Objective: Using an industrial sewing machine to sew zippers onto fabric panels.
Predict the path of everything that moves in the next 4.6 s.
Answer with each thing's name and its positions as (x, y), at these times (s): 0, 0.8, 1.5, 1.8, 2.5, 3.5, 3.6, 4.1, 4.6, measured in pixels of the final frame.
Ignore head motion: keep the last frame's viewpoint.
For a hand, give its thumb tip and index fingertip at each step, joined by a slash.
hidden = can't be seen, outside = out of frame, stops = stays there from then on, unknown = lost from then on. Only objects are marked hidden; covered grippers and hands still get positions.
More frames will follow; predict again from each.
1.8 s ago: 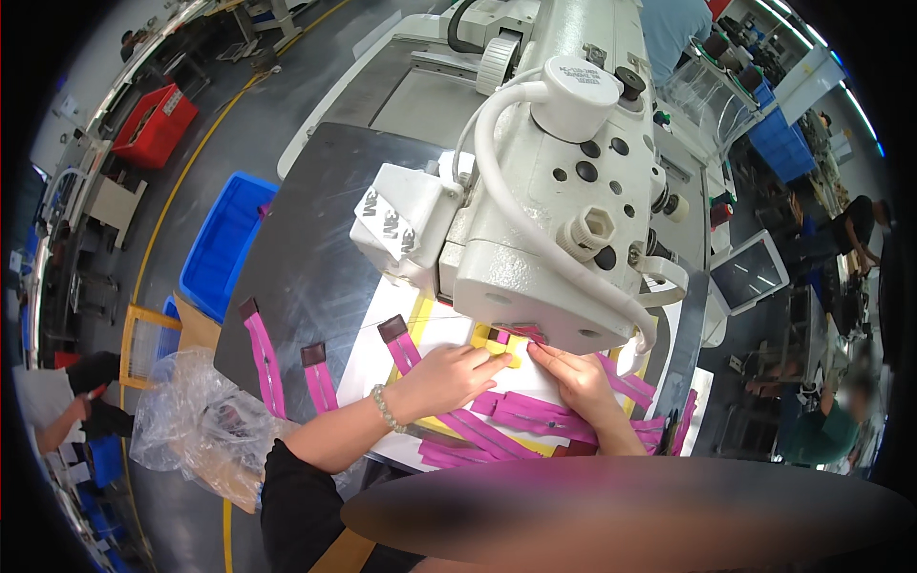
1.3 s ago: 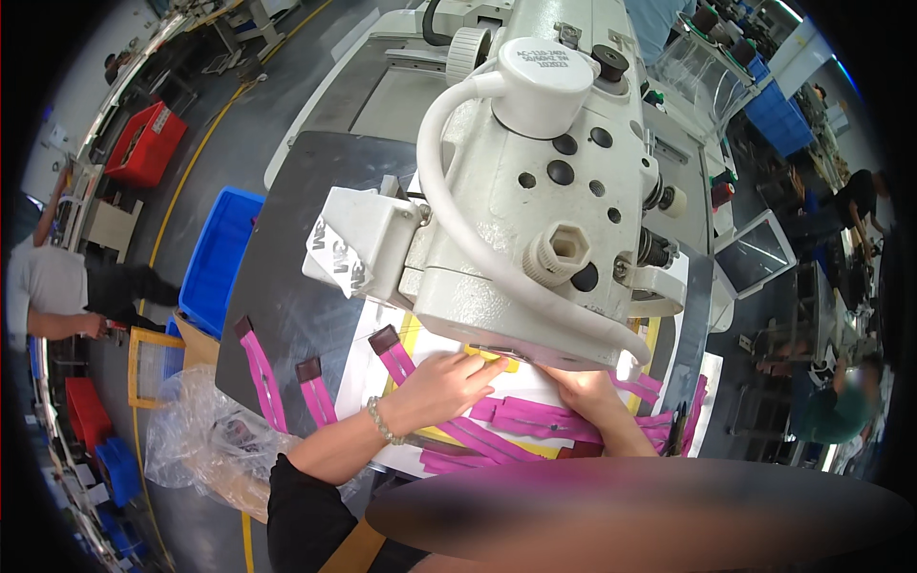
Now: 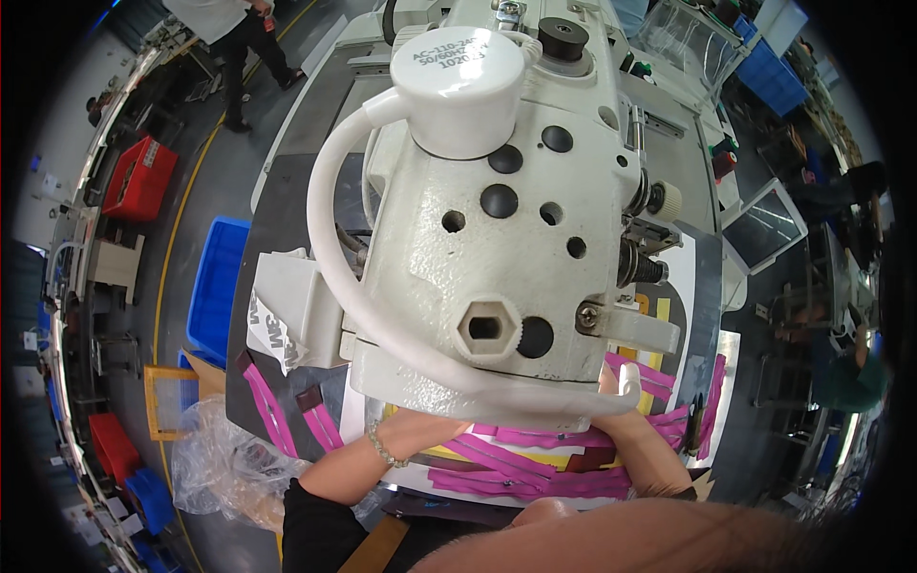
pink zipper with brown end tab: (639, 374) (641, 375) (644, 382) (646, 383) (615, 366) (628, 368) stops
left hand: (486, 424)/(496, 384) (465, 414)/(478, 400) (465, 406)/(477, 392) (464, 409)/(476, 393) (473, 401)/(483, 388) (471, 406)/(486, 386) (470, 407)/(483, 386) (474, 405)/(483, 384) (477, 403)/(485, 384)

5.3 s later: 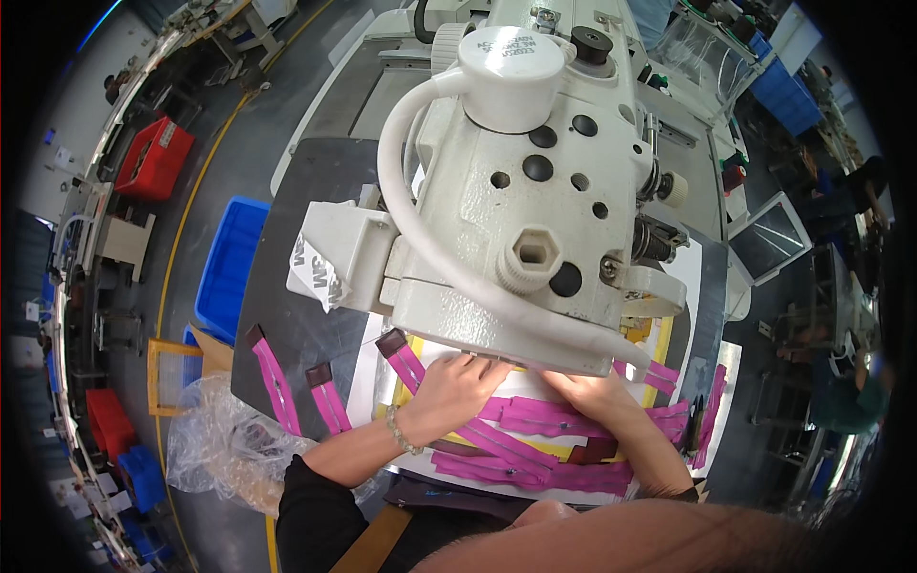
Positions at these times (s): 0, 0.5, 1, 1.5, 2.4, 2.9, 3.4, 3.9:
pink zipper with brown end tab: (625, 367) (605, 355) (605, 354) (604, 354) (609, 356) (607, 356) (599, 353) (599, 352)
left hand: (489, 378)/(507, 360) (483, 361)/(490, 336) (483, 361)/(498, 338) (487, 360)/(498, 339) (473, 362)/(479, 349) (477, 354)/(500, 341) (481, 354)/(497, 338) (473, 352)/(483, 324)
right hand: (554, 373)/(538, 356) (547, 377)/(535, 353) (545, 375)/(533, 352) (545, 375)/(533, 354) (544, 379)/(531, 358) (539, 371)/(526, 352) (517, 361)/(514, 335) (516, 359)/(517, 329)

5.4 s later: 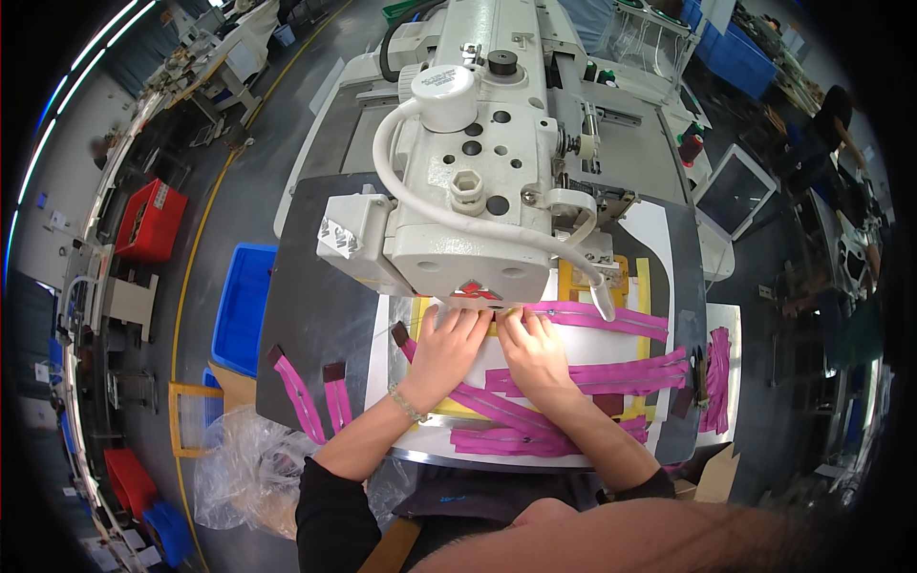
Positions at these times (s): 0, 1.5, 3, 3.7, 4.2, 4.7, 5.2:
pink zipper with brown end tab: (585, 315) (594, 295) (624, 320) (613, 345) (646, 354) (546, 357) (505, 405)
left hand: (477, 336)/(486, 309) (449, 306)/(462, 284) (472, 342)/(462, 310) (475, 331)/(474, 317) (495, 344)/(498, 321) (497, 356)/(507, 317) (498, 364)/(489, 373)
right hand: (511, 338)/(507, 309) (524, 335)/(510, 311) (538, 307)/(535, 276) (525, 328)/(508, 311) (570, 354)/(548, 339) (548, 368)/(522, 347) (509, 381)/(520, 372)

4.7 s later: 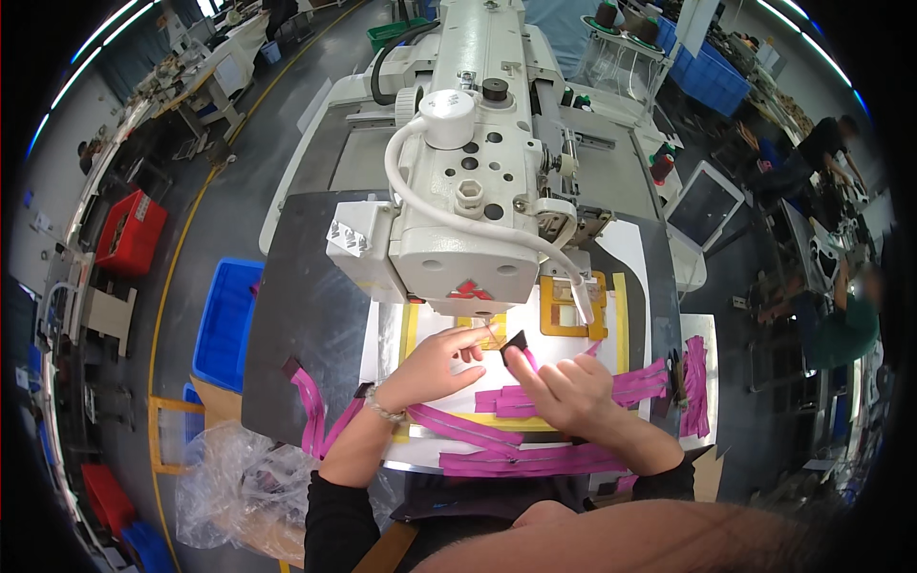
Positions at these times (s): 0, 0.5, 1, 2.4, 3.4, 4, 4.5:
pink zipper with brown end tab: (532, 364) (492, 413) (489, 426) (424, 378) (344, 347) stops
pink zipper with brown end tab: (437, 421) (437, 421) (437, 421) (413, 423) (335, 363) stops
left hand: (483, 367)/(492, 329) (486, 372)/(477, 382) (484, 360)/(473, 390) (371, 319)/(362, 302) (232, 418)/(229, 420) (267, 503)/(261, 502) (220, 438)/(211, 432)
right hand: (534, 373)/(510, 354) (496, 389)/(506, 381) (496, 400)/(506, 409) (603, 433)/(609, 418) (555, 465)/(543, 453) (665, 400)/(675, 387) (634, 465)/(653, 444)

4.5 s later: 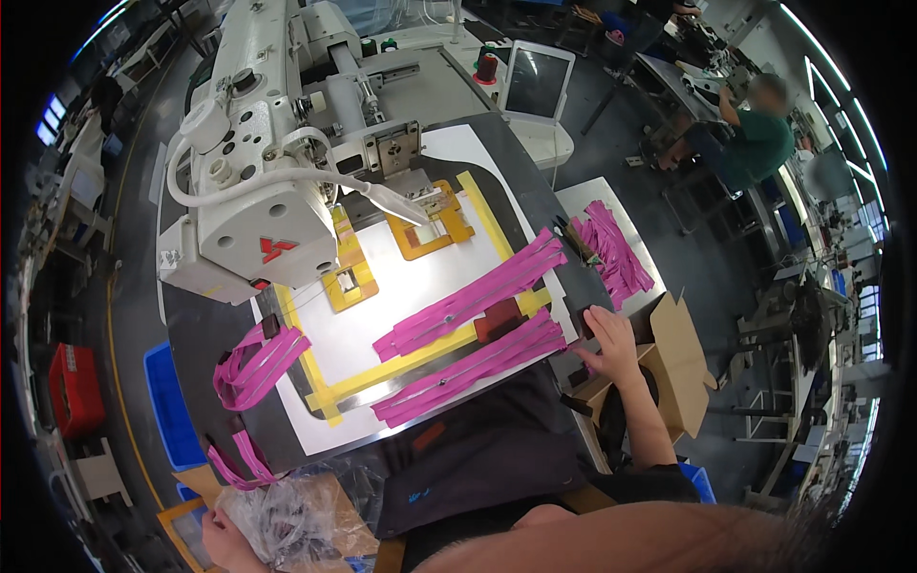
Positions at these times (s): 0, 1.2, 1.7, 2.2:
small brown leather tab: (428, 434) (450, 426) (417, 405) (437, 389)
left hand: (219, 511)/(210, 512) (445, 436)/(446, 420) (423, 410)/(409, 411) (431, 390)/(422, 389)
right hand: (582, 342)/(587, 313) (445, 406)/(445, 401) (432, 408)/(427, 394) (447, 399)/(443, 384)

